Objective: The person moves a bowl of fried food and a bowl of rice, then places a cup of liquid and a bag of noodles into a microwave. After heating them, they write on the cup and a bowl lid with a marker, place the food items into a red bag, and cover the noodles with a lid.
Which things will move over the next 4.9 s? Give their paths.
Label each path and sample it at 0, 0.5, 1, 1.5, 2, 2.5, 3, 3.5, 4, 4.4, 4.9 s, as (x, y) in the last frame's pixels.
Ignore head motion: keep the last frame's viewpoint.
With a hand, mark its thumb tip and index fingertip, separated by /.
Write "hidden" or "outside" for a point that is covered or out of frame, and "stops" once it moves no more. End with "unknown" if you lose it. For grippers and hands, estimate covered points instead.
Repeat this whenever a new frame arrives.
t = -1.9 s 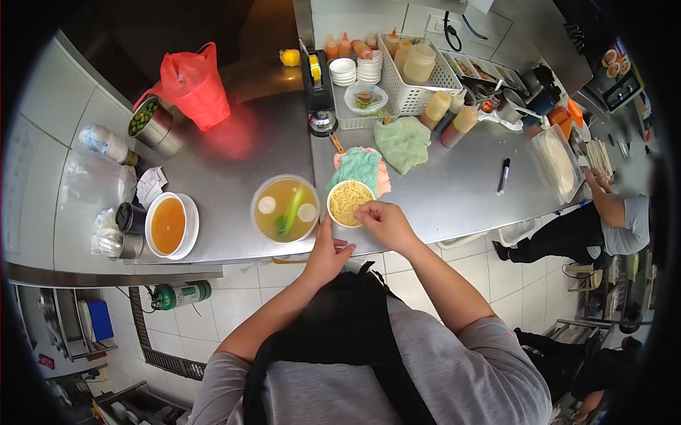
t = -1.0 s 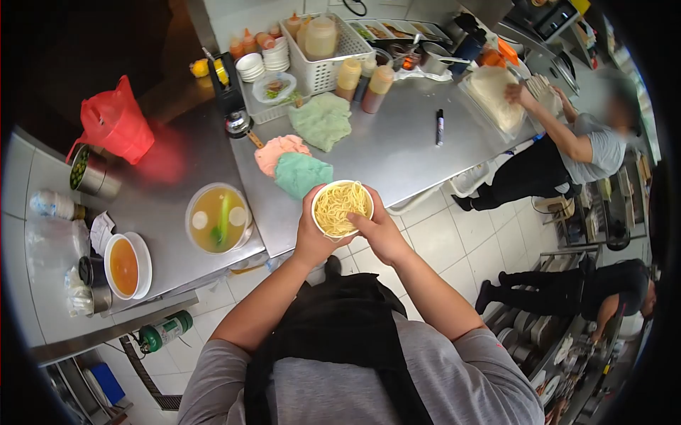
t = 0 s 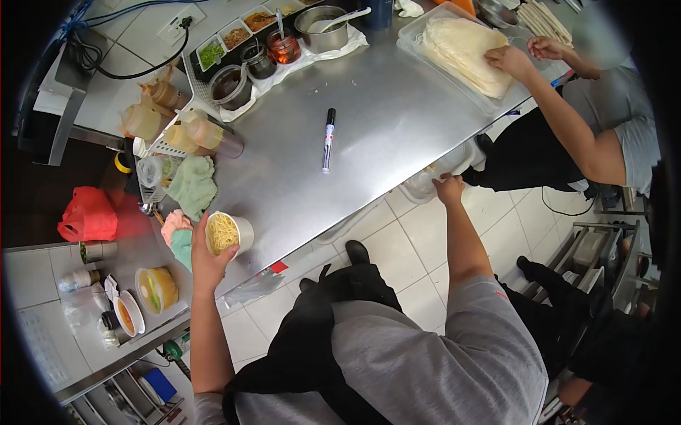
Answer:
white paper cup of noodles: (229, 234) (242, 228) (204, 250) (188, 252) (194, 241) (185, 249) (148, 249) (148, 249) (148, 249) (222, 220) (226, 215)
clear plastic lid: hidden hidden (337, 246) (213, 239) (218, 224) (211, 231) (202, 228) (193, 225) (193, 225) (224, 218) (225, 214)
black marker pen: (329, 139) (329, 139) (329, 139) (329, 139) (329, 139) (329, 139) (329, 139) (329, 139) (329, 139) (329, 139) (244, 206)
left hand: (234, 245)/(206, 212) (242, 232)/(225, 201) (204, 232)/(227, 213) (174, 226)/(209, 201) (202, 211)/(208, 196) (185, 209)/(196, 194) (126, 176)/(122, 176) (124, 240)/(124, 238) (146, 258)/(145, 247) (209, 225)/(206, 204) (167, 251)/(154, 240)
right hand: (434, 181)/(444, 174) (461, 218)/(465, 219) (347, 216)/(338, 203) (216, 218)/(211, 210) (221, 194)/(217, 190) (208, 207)/(202, 190) (153, 223)/(144, 202) (127, 193)/(132, 183) (159, 180)/(166, 176) (240, 208)/(238, 194) (240, 215)/(247, 209)

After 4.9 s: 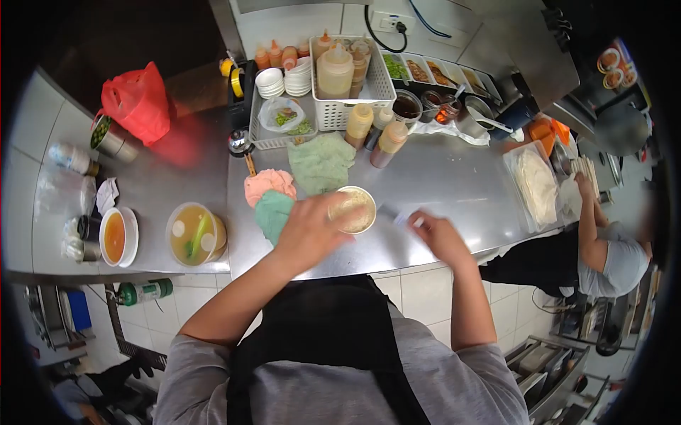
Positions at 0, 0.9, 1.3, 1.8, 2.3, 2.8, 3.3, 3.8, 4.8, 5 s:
white paper cup of noodles: (353, 210) (353, 210) (347, 211) (341, 221) (342, 221) (342, 219) (345, 217) stops
clear plastic lid: (353, 209) (353, 209) (347, 210) (341, 220) (341, 220) (342, 218) (345, 216) stops
black marker pen: (398, 217) (423, 214) (395, 195) (359, 198) (356, 199) (358, 198) (365, 196) (370, 195) stops
left hand: (349, 220)/(349, 202) (350, 176)/(336, 170) (330, 189)/(320, 187) (330, 191)/(324, 191) (330, 192)/(323, 193) stops
right hand: (411, 225)/(413, 223) (414, 185)/(405, 184) (368, 176)/(367, 178) (327, 198)/(342, 203) (329, 198)/(341, 201) (333, 197)/(345, 201) (339, 196)/(351, 200) (346, 196)/(357, 200) (353, 193)/(363, 197) (354, 194)/(364, 198)

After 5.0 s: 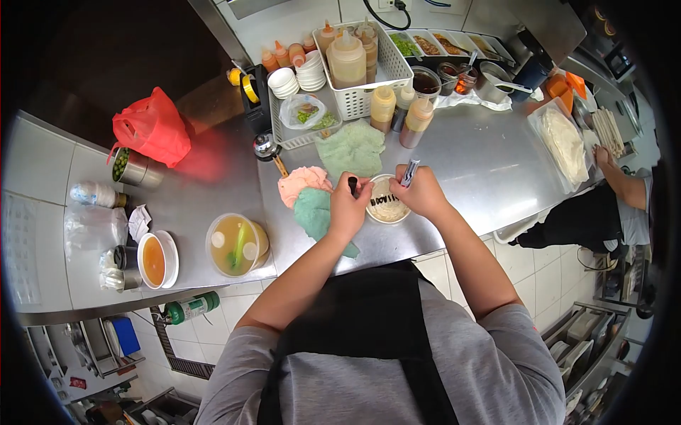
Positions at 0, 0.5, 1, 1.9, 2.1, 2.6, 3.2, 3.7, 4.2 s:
black marker pen: (409, 174) (393, 189) (345, 242) (326, 243) (321, 242) (315, 245) stops
left hand: (369, 182)/(358, 185) (369, 210)/(361, 200) (333, 256)/(324, 247) (319, 260)/(318, 257) (311, 256)/(311, 254) (400, 300)/(407, 298) (409, 296)/(414, 289) (375, 300)/(377, 291) (440, 267)/(445, 260)
right hand: (391, 178)/(402, 180) (347, 198)/(368, 201) (338, 227)/(341, 229) (438, 247)/(434, 247) (447, 256)/(458, 261) (459, 241)/(464, 240) (466, 239)/(468, 230) (473, 238)/(489, 237) (454, 267)/(458, 270)

